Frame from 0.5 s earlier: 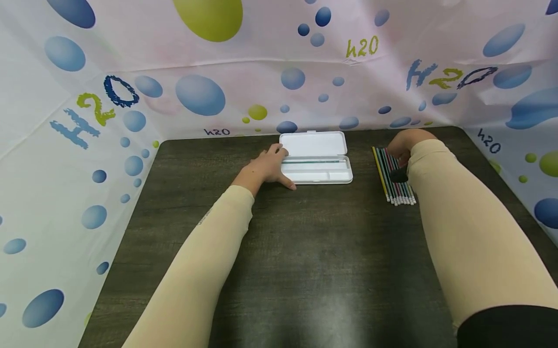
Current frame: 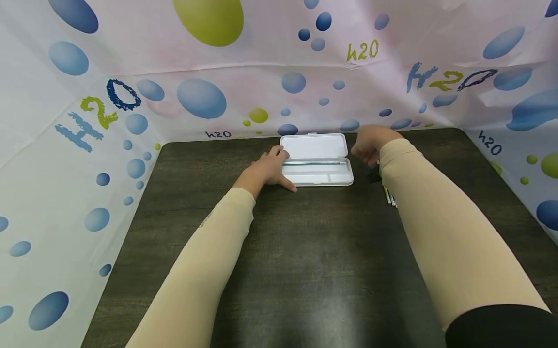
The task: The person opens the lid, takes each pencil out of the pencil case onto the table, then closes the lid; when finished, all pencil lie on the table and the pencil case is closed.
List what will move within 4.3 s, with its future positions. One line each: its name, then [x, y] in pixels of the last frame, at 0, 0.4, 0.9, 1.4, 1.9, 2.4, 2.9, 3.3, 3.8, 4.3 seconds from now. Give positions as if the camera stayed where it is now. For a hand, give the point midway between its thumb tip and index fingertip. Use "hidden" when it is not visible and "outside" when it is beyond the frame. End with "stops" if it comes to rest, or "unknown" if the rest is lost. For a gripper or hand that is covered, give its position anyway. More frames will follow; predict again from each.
teal pencil: [314, 163] [314, 163] [314, 163] [314, 163] [313, 167] [313, 166] [313, 166] [316, 162] [323, 163] [334, 161]
right hand: [357, 155] [334, 156] [316, 161] [313, 164] [312, 167] [310, 167] [309, 166] [315, 164] [317, 162] [332, 159]

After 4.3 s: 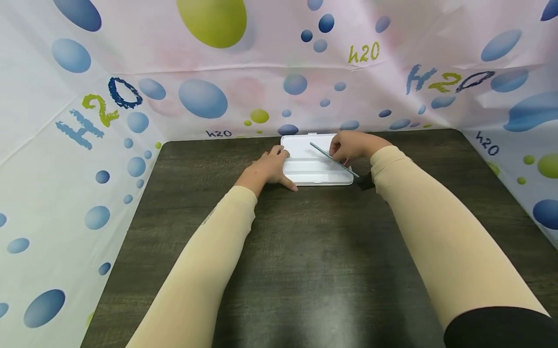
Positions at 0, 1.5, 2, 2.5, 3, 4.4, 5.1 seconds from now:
teal pencil: [335, 160] hidden [410, 177] stops

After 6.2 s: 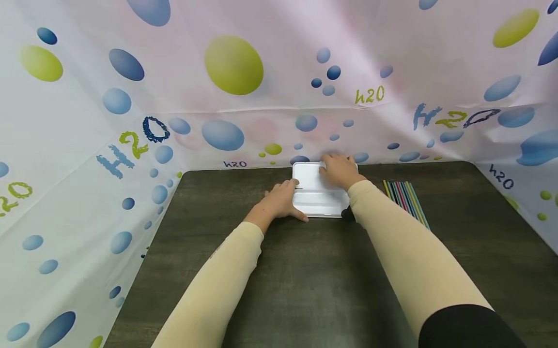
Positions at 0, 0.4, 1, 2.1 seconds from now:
white plastic pencil case: [323, 190] [325, 192] [329, 203] hidden
right hand: [321, 165] [322, 161] [317, 188] unknown

